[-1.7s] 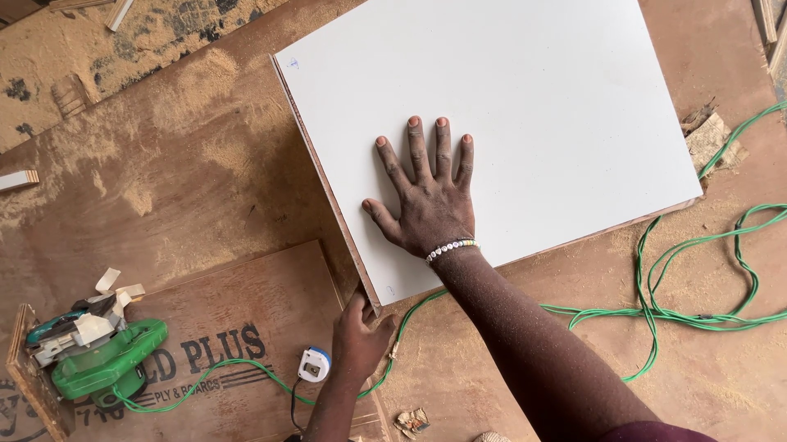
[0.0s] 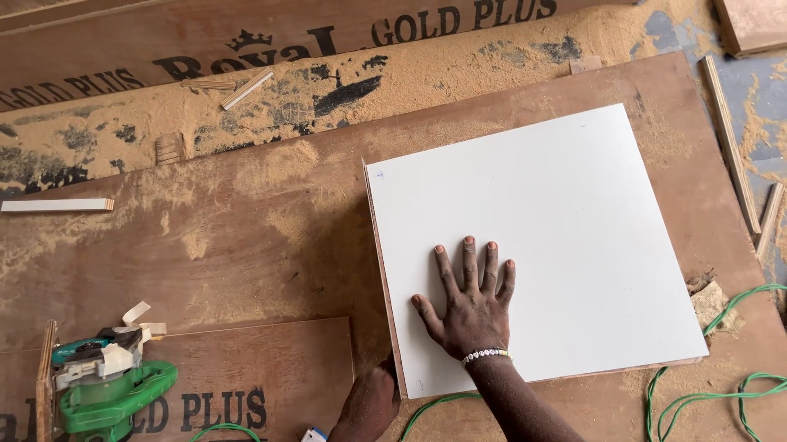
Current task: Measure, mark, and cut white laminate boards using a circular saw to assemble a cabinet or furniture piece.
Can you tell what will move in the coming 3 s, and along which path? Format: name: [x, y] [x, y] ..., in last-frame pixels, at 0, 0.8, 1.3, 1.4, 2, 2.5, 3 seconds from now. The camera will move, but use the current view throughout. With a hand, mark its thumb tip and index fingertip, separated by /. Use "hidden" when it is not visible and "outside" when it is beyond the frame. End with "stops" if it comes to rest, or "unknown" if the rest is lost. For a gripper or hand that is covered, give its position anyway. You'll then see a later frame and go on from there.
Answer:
small laminate sheet with white face and grey back: hidden [387, 259] [379, 267] [381, 268] [364, 271] [308, 308] outside
right hand: [417, 296]/[442, 245] [421, 284]/[448, 233] [420, 293]/[442, 240] [422, 294]/[445, 241] [427, 298]/[451, 245] [434, 306]/[466, 247] [397, 282]/[428, 227]

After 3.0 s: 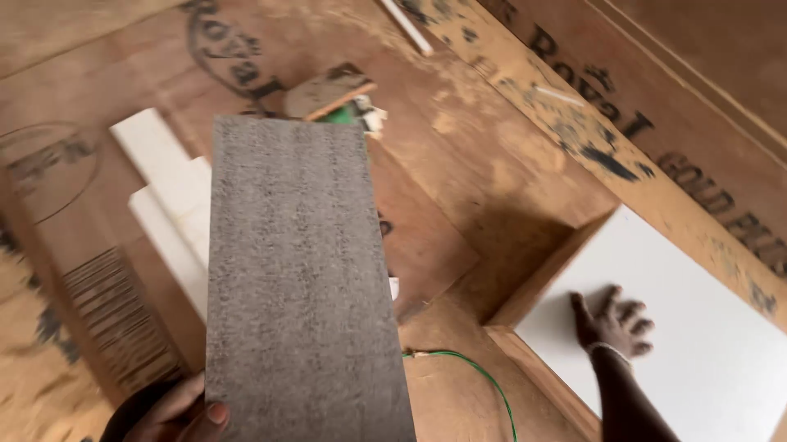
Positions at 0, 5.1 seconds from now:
small laminate sheet with white face and grey back: [301, 289] [157, 426]
left hand: [216, 399]/[216, 367] outside

